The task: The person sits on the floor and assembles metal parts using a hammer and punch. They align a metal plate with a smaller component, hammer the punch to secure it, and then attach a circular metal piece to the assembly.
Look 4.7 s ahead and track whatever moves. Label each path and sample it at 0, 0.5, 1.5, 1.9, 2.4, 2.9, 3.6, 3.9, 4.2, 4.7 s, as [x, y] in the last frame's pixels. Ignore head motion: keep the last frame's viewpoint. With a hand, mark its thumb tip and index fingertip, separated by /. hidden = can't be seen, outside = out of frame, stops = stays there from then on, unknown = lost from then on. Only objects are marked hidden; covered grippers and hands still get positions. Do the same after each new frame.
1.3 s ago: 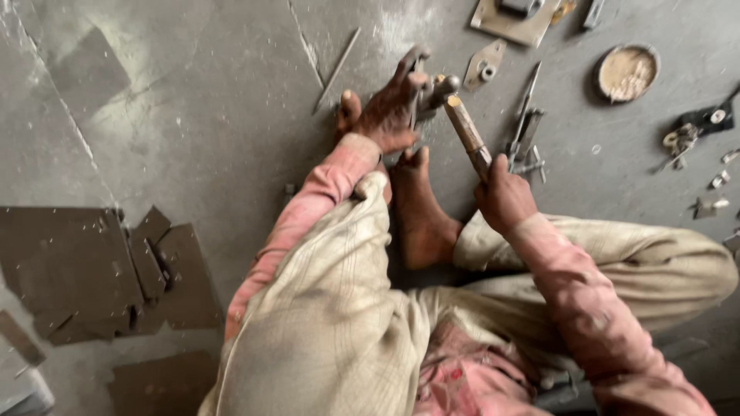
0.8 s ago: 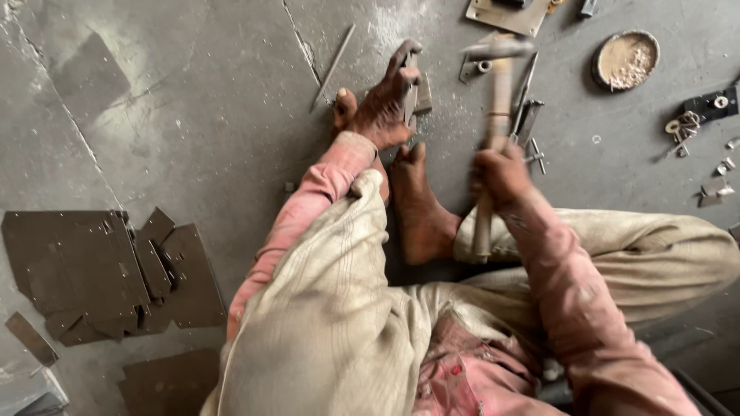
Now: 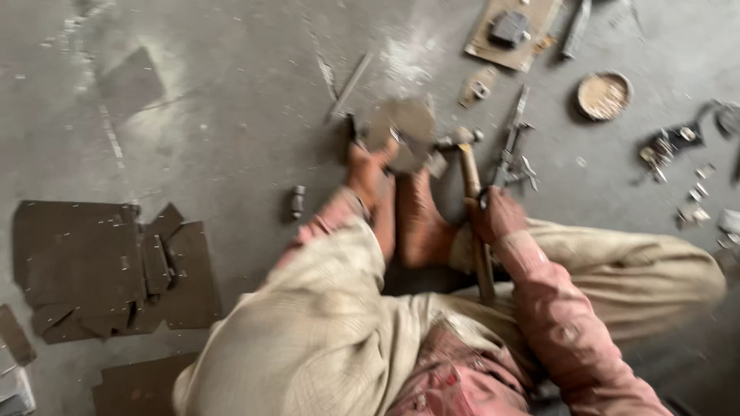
wooden-handled ball-peen hammer: [474, 199] [468, 203] [477, 168] [452, 145] [452, 147] [491, 218] [483, 214] stops
octagonal metal disc with bent tab: [400, 134] [409, 117] [392, 125] [388, 124] [388, 126] [404, 139] [401, 115] [382, 129] [317, 142] [324, 152]
small brass fitting: [545, 44] [545, 44] [545, 44] [545, 44] [545, 44] [545, 44] [545, 44] [545, 44] [534, 24] outside
left hand: [395, 140]/[384, 116] [388, 127]/[389, 123] [380, 155]/[403, 98] [376, 153]/[406, 101] [376, 153]/[406, 99] [392, 146]/[399, 133] [402, 135]/[374, 92] [371, 128]/[362, 112] [300, 129]/[302, 122] [310, 138]/[311, 130]
right hand: [466, 200]/[480, 196] [463, 218]/[481, 191] [477, 206]/[491, 168] [471, 178]/[465, 145] [469, 178]/[461, 143] [491, 235]/[500, 204] [498, 203]/[504, 181] [526, 83]/[529, 61] [551, 51]/[552, 51] outside

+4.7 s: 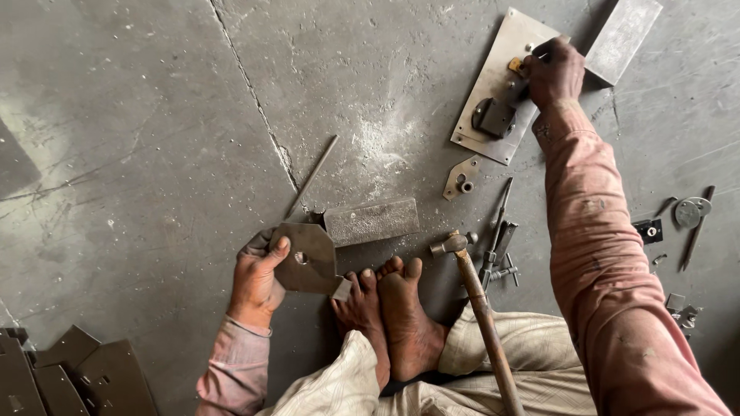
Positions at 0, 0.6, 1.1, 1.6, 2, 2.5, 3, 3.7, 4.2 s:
octagonal metal disc with bent tab: [303, 258] [290, 243] [321, 250] [394, 271] stops
rectangular metal plate with black block: [506, 88] [502, 91] [399, 283] [397, 299] [399, 296] [399, 296] [400, 294] [402, 291] [403, 286]
small brass fitting: [517, 66] [496, 79] [384, 291] [392, 295] [401, 293] [401, 288] [400, 284] [399, 278] [403, 273]
left hand: [285, 241]/[285, 229] [292, 257]/[288, 224] [311, 254]/[305, 227] [388, 255]/[383, 237] [389, 263]/[382, 239] [382, 259]/[355, 247] [372, 263]/[354, 269] [384, 271]/[376, 270] [387, 279]/[383, 270]
right hand: [535, 57]/[538, 56] [482, 144]/[499, 101] [413, 328]/[405, 291] [434, 299]/[433, 283] [426, 287]/[428, 285] [427, 280]/[437, 281] [422, 290]/[434, 279] [425, 276]/[424, 275] [428, 274]/[433, 268]

